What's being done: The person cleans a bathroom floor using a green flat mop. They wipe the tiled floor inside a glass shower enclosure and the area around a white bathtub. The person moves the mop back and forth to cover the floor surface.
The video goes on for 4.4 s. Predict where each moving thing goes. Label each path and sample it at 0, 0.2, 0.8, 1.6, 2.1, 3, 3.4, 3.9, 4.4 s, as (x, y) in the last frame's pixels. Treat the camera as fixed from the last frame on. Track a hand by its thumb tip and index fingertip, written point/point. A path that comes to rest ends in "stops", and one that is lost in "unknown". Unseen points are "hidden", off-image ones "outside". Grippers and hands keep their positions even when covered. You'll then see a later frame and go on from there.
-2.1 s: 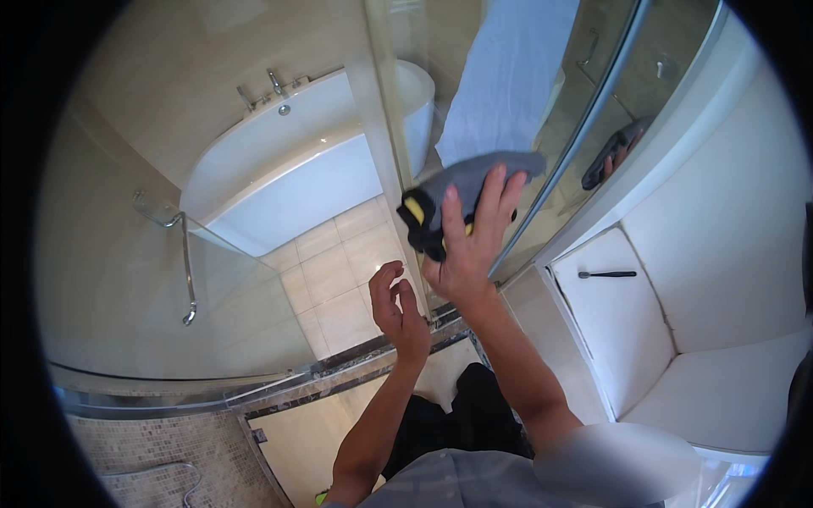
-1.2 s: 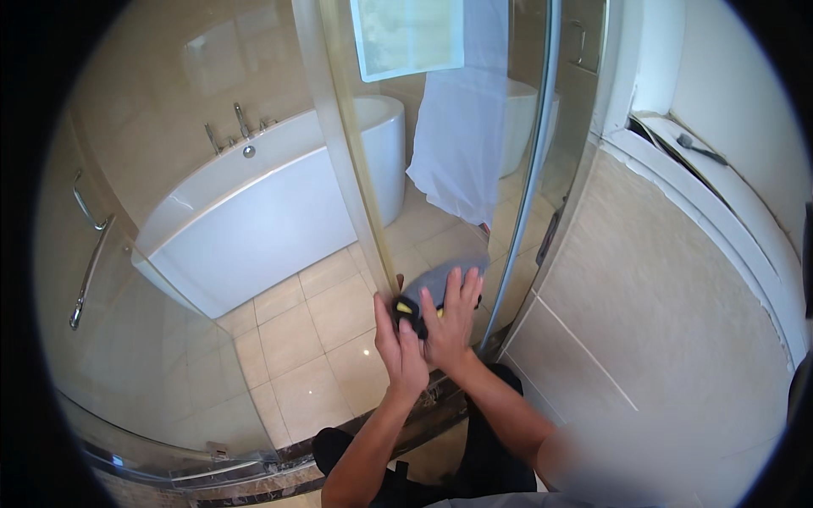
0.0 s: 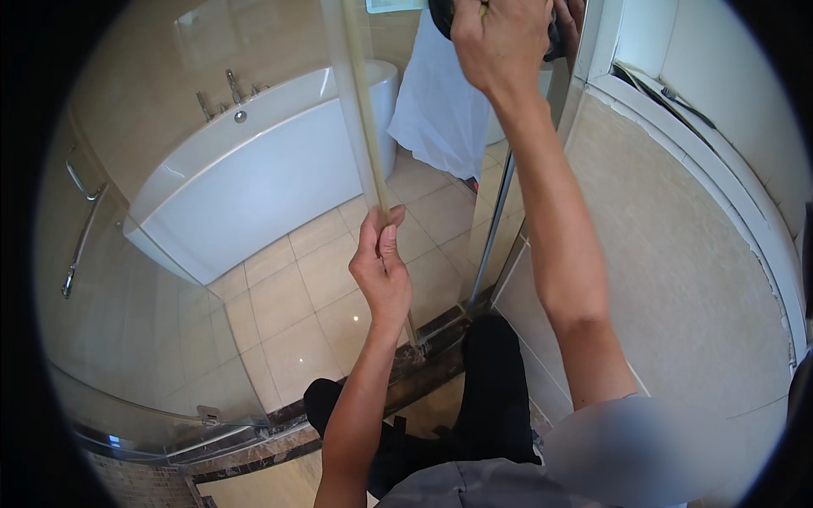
gray and yellow cleaning cloth: (493, 19) (490, 90) (430, 253) (426, 307) (464, 220) (460, 323) (413, 343) (418, 282) (441, 332)
left hand: (388, 228)/(380, 205) (390, 228)/(379, 205) (462, 297)/(463, 278) (445, 348)/(447, 341) (405, 263)/(362, 241) (431, 351)/(415, 339) (399, 367)/(378, 355) (406, 354)/(401, 347) (425, 371)/(422, 365)
right hand: outside (463, 110)/(490, 57) (411, 277)/(430, 246) (410, 325)/(437, 304) (435, 233)/(472, 202) (455, 323)/(463, 318) (428, 334)/(419, 338) (399, 288)/(437, 274) (448, 323)/(443, 327)

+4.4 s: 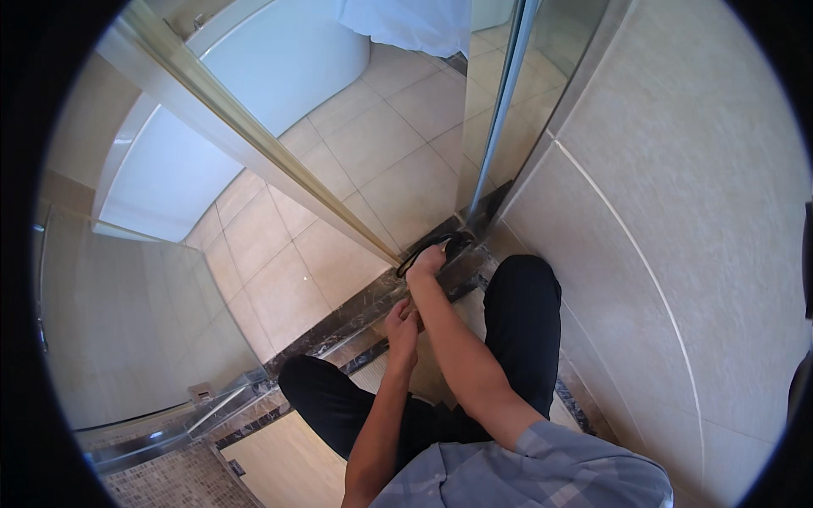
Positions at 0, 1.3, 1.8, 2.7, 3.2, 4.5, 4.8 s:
gray and yellow cleaning cloth: (434, 250) (463, 258) (422, 286) (396, 500) (441, 358) (196, 423) (194, 448)
glass shower door with chrome handle: (121, 324) (121, 324) (121, 324) (121, 324) (121, 324) (59, 283) (63, 262)
left hand: (416, 308)/(413, 298) (411, 338)/(405, 331) (390, 336)/(384, 330) (332, 492)/(333, 471) (82, 369)/(86, 364) (75, 273)/(75, 269) (74, 279)/(74, 275)
right hand: (442, 239)/(436, 243) (472, 246)/(472, 251) (433, 272)/(428, 279) (371, 507)/(352, 481) (429, 395)/(430, 334) (173, 432)/(198, 399) (168, 459)/(195, 414)

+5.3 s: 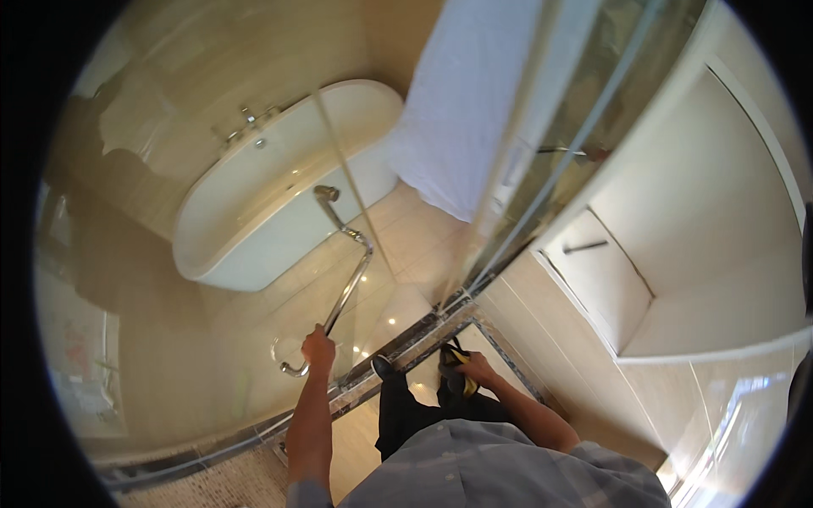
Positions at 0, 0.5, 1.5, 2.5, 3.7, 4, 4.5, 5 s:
gray and yellow cleaning cloth: (457, 368) (526, 329) (615, 288) stops
glass shower door with chrome handle: (248, 298) (276, 285) (212, 293) (202, 326) (201, 370) stops
left hand: (324, 339)/(321, 335) (321, 341)/(320, 339) (306, 303)/(304, 302) (232, 310)/(226, 312) (379, 458)/(377, 457) (411, 478)/(410, 476) outside outside
right hand: (455, 368)/(461, 360) (534, 328)/(538, 319) (455, 365)/(452, 355) (416, 329)/(417, 322) (406, 386)/(398, 379) (391, 416)/(384, 411) outside outside

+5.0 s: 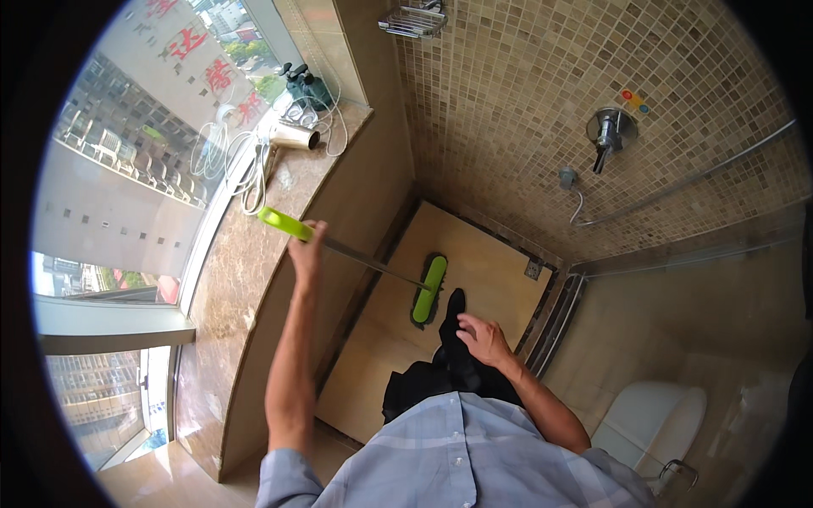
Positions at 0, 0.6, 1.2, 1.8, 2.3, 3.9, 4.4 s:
green flat mop: (429, 290) (403, 282) (428, 260) (443, 312) (446, 288) (525, 277) (531, 331)
left hand: (322, 223)/(320, 226) (459, 306)/(453, 301) (409, 340)/(420, 348) (422, 436)/(415, 433) (430, 393)/(429, 393) (476, 375)/(472, 374) (452, 433)/(438, 426)
right hand: (460, 334)/(462, 317) (472, 325)/(437, 314) (393, 386)/(387, 391) (401, 478)/(416, 465) (409, 441)/(424, 430) (452, 411)/(467, 405) (421, 465)/(437, 462)

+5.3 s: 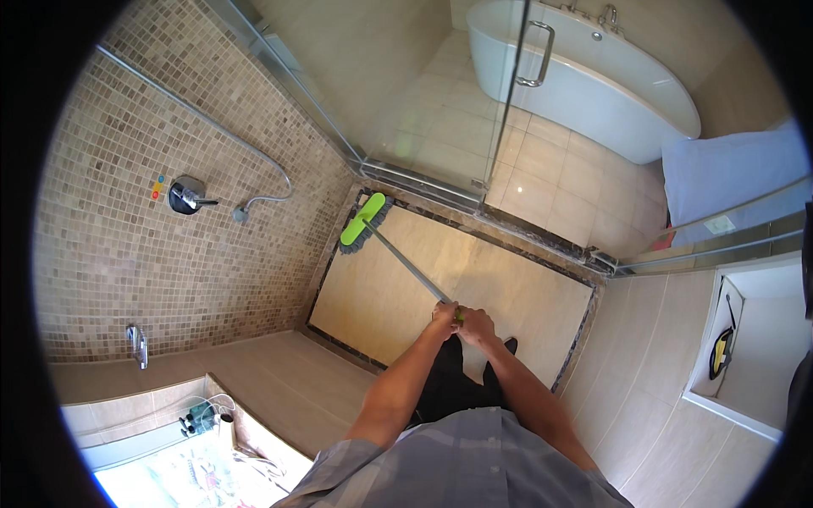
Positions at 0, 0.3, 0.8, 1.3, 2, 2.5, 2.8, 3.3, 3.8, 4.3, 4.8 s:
green flat mop: (363, 220) (409, 243) (527, 293) (440, 259) (364, 233) (416, 266) (357, 257) (346, 282) (464, 340) (368, 336) (323, 343)
left hand: (458, 303)/(455, 307) (510, 324)/(508, 336) (585, 378)/(584, 383) (518, 333)/(518, 332) (478, 308)/(481, 320) (517, 325)/(518, 325) (450, 297)/(450, 298) (458, 330)/(453, 333) (564, 368)/(562, 372) (472, 356)/(474, 356) (443, 386)/(450, 384)
right hand: (458, 324)/(458, 317) (520, 357)/(519, 344) (615, 437)/(621, 422) (552, 386)/(555, 371) (489, 345)/(489, 332) (554, 389)/(559, 370) (483, 348)/(481, 330) (483, 365)/(480, 349) (615, 434)/(618, 415) (510, 400)/(507, 387) (464, 402)/(460, 389)

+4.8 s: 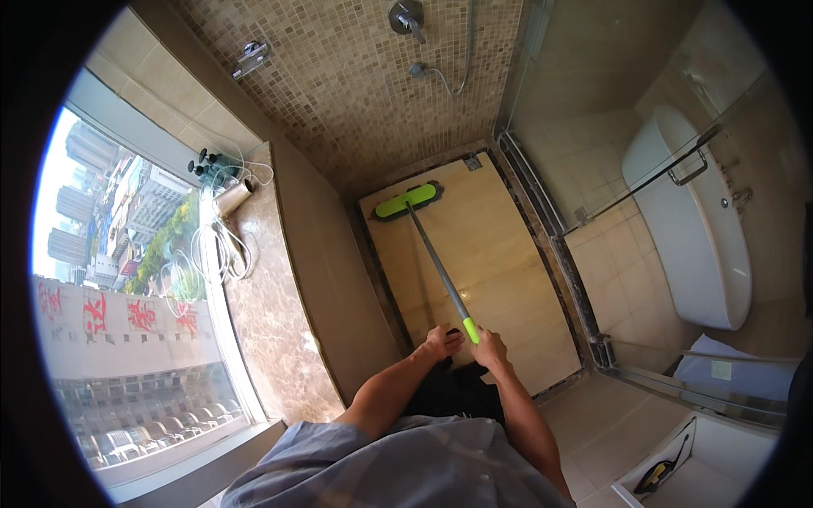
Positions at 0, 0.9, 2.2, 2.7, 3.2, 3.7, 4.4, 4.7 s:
green flat mop: (406, 201) (387, 219) (529, 340) (481, 256) (534, 238) (579, 336) (552, 371) (598, 379)
left hand: (450, 324)/(453, 329) (462, 314)/(463, 317) (567, 430)/(562, 434) (524, 352)/(523, 358) (521, 364)/(518, 369) (456, 388)/(448, 386) (424, 373)/(423, 371) (466, 375)/(462, 371)
right hand: (472, 344)/(476, 331) (466, 346)/(469, 331) (592, 488)/(600, 474) (548, 405)/(557, 391) (534, 406)/(546, 399) (420, 398)/(431, 408) (383, 376)/(394, 390) (468, 366)/(473, 380)

